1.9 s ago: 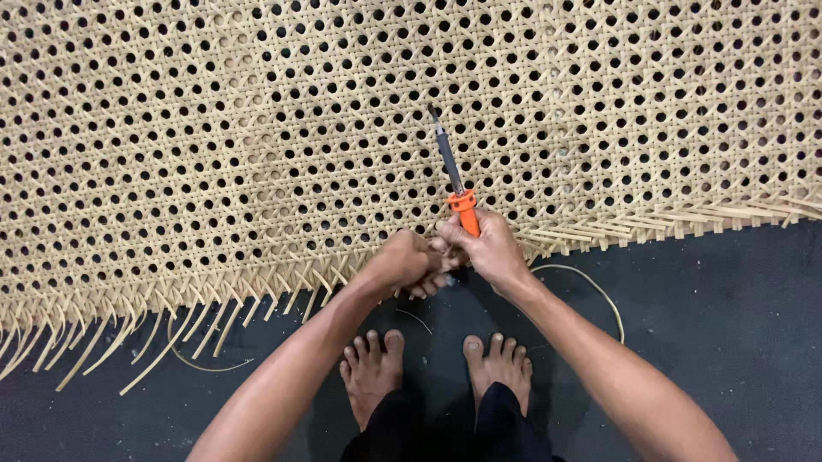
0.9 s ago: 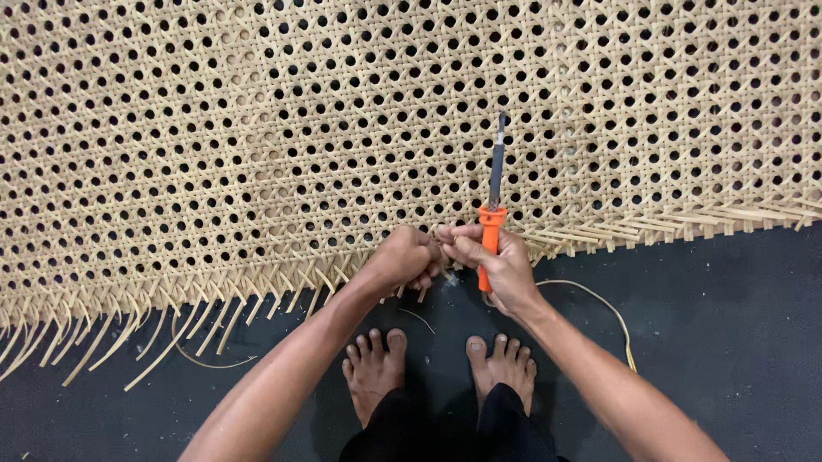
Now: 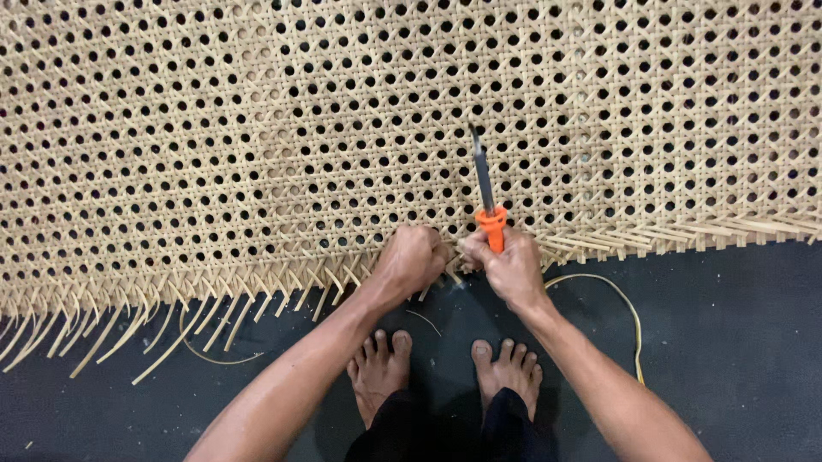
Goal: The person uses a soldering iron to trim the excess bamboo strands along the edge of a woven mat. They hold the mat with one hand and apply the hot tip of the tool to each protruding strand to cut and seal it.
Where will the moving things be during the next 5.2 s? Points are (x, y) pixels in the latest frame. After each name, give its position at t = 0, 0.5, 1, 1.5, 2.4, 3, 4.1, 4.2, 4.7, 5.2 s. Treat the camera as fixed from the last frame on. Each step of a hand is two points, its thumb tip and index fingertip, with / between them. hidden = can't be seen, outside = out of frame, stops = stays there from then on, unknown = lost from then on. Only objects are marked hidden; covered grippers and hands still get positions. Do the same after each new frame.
orange-handled soldering iron: (491, 213) (493, 248) (537, 266) (531, 278) (515, 268) (574, 259) (424, 222) (430, 218) (449, 224) (452, 211)
left hand: (439, 255)/(432, 267) (445, 257)/(431, 267) (437, 248)/(440, 261) (436, 246)/(435, 262) (438, 250)/(429, 264) (424, 245)/(428, 254) (427, 280)/(420, 284) (428, 273)/(415, 280) (429, 264)/(427, 259) (434, 284)/(439, 288)
right hand: (463, 244)/(468, 249) (466, 266)/(472, 263) (549, 289)/(567, 280) (549, 304)/(568, 285) (539, 284)/(543, 271) (591, 285)/(613, 278) (443, 267)/(447, 253) (443, 263)/(447, 249) (450, 262)/(458, 252) (435, 248)/(445, 247)

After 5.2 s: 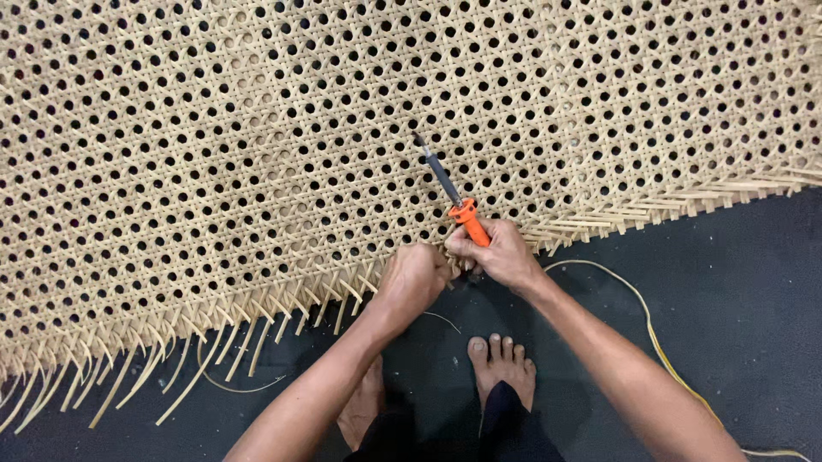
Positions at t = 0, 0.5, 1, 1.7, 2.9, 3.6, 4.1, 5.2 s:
orange-handled soldering iron: (460, 207) (462, 197) (463, 212) (477, 230) (524, 268) (508, 260) (517, 262) (458, 217)
left hand: (449, 280)/(454, 284) (450, 263)/(452, 270) (437, 259)/(439, 274) (432, 262)/(431, 269) (426, 256)/(429, 266) (429, 255)/(429, 266) (429, 253)/(429, 266) (448, 310)/(427, 274)
right hand: (448, 244)/(456, 242) (451, 233)/(456, 242) (460, 250)/(467, 251) (463, 257)/(472, 260) (544, 287)/(559, 274) (531, 276)/(545, 266) (542, 280)/(568, 279) (460, 260)/(453, 244)

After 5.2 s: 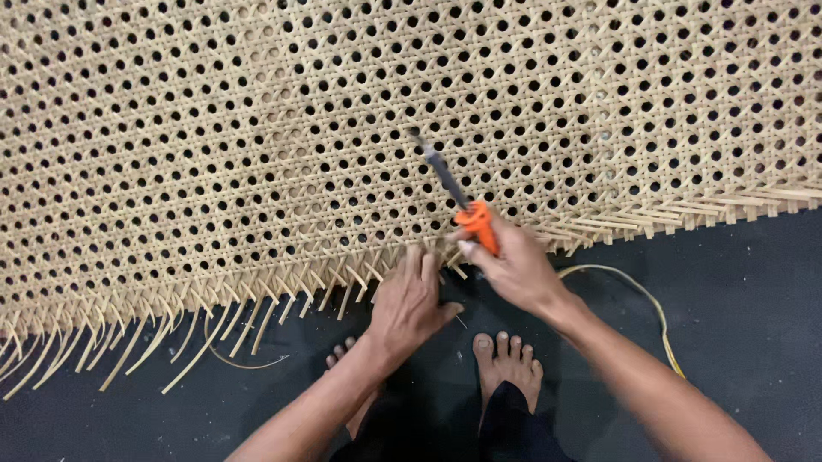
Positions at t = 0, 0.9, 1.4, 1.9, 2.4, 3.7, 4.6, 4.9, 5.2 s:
orange-handled soldering iron: (469, 210) (459, 214) (454, 208) (456, 203) (454, 211) (518, 263) (507, 264) (534, 259) (549, 266)
left hand: (453, 305)/(434, 267) (421, 250)/(428, 254) (434, 266)/(440, 278) (445, 259)/(443, 272) (429, 255)/(428, 267) (432, 248)/(428, 265) (431, 254)/(417, 268) (432, 245)/(420, 264) (423, 240)/(420, 264)
right hand: (468, 256)/(461, 238) (455, 252)/(455, 236) (437, 235)/(447, 241) (432, 231)/(443, 241) (442, 243)/(455, 246) (531, 286)/(554, 268) (525, 273)/(536, 273) (548, 286)/(575, 274) (557, 290)/(595, 292)

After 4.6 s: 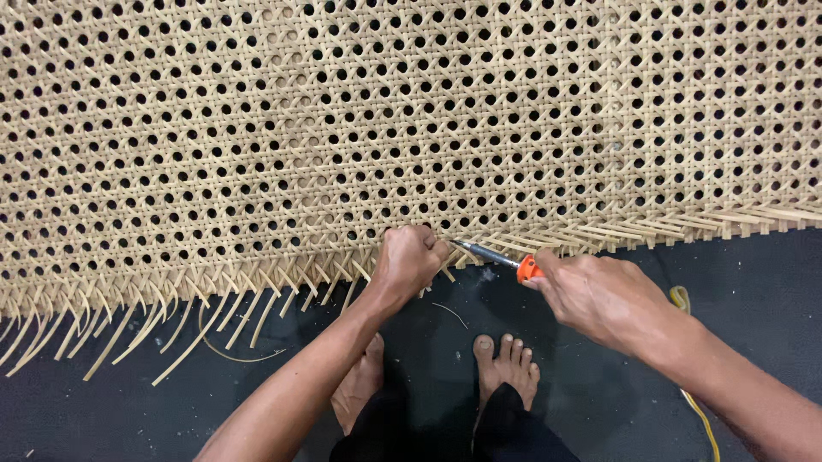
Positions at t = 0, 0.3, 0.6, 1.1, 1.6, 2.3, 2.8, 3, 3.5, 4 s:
orange-handled soldering iron: (521, 266) (551, 263) (565, 270) (528, 233) (445, 219) (461, 215) (448, 218) (455, 220) (493, 202) (453, 207)
left hand: (440, 251)/(426, 265) (443, 242)/(431, 261) (433, 237)/(430, 261) (423, 232)/(431, 240) (430, 279)/(423, 275) (411, 245)/(407, 241) (427, 266)/(428, 271) (430, 265)/(431, 268) (427, 262)/(433, 267) (439, 258)/(438, 264)
right hand: (541, 276)/(549, 276) (564, 289)/(591, 279) (573, 294)/(609, 298) (515, 284)/(526, 274) (443, 256)/(444, 240) (454, 255)/(453, 240) (437, 256)/(444, 240) (441, 259)/(447, 241) (493, 239)/(481, 214) (437, 238)/(439, 245)

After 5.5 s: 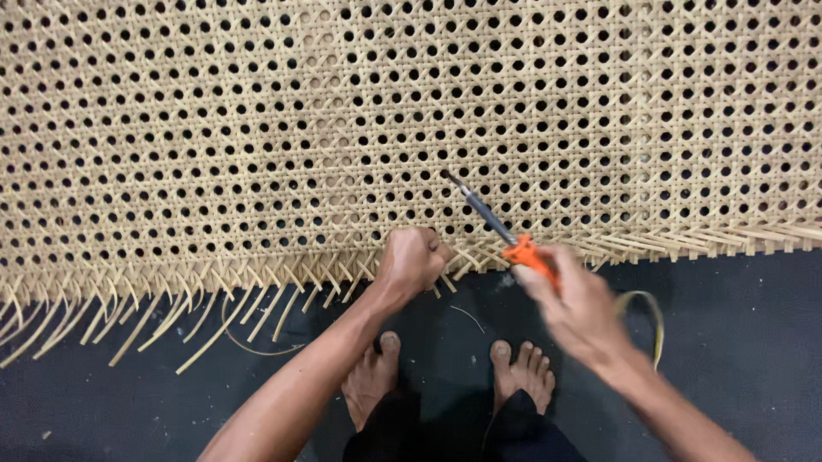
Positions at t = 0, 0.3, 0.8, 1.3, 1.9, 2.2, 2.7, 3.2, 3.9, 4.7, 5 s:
orange-handled soldering iron: (516, 246) (539, 271) (527, 276) (526, 274) (557, 277) (569, 282) (514, 223) (436, 224) (452, 216) (465, 209) (457, 218)
left hand: (446, 254)/(432, 268) (442, 252)/(442, 265) (439, 250)/(430, 267) (440, 249)/(428, 267) (445, 250)/(435, 269) (436, 238)/(426, 261) (418, 260)/(415, 270) (424, 274)/(419, 274) (424, 277)/(430, 277) (419, 257)/(423, 270) (422, 256)/(418, 267)
right hand: (516, 288)/(523, 272) (560, 296)/(575, 274) (545, 298)/(566, 284) (547, 298)/(560, 285) (578, 313)/(602, 292) (589, 314)/(593, 297) (501, 271)/(504, 263) (443, 264)/(451, 259) (445, 258)/(447, 250) (443, 235)/(449, 247) (441, 243)/(448, 254)

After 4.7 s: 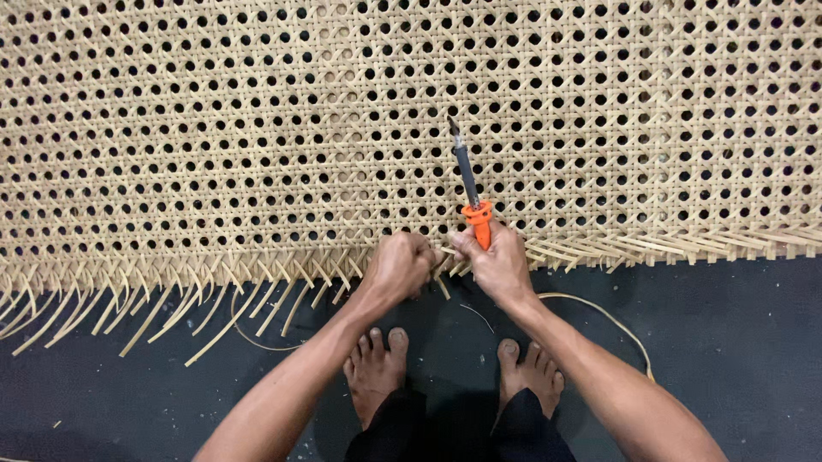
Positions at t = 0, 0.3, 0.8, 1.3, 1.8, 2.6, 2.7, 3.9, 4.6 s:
orange-handled soldering iron: (477, 208) (469, 217) (474, 244) (526, 273) (519, 280) (512, 273) (509, 272) (464, 210) (434, 231)
left hand: (429, 256)/(433, 269) (432, 255)/(427, 266) (431, 253)/(427, 262) (431, 252)/(428, 268) (430, 254)/(425, 269) (436, 253)/(427, 268) (436, 252)/(426, 267) (416, 256)/(413, 266) (416, 274)/(409, 270)
right hand: (453, 234)/(460, 246) (451, 242)/(458, 253) (454, 263)/(461, 268) (540, 296)/(563, 295) (537, 305)/(548, 276) (530, 294)/(548, 281) (530, 291)/(546, 278) (457, 256)/(456, 229) (450, 279)/(448, 264)

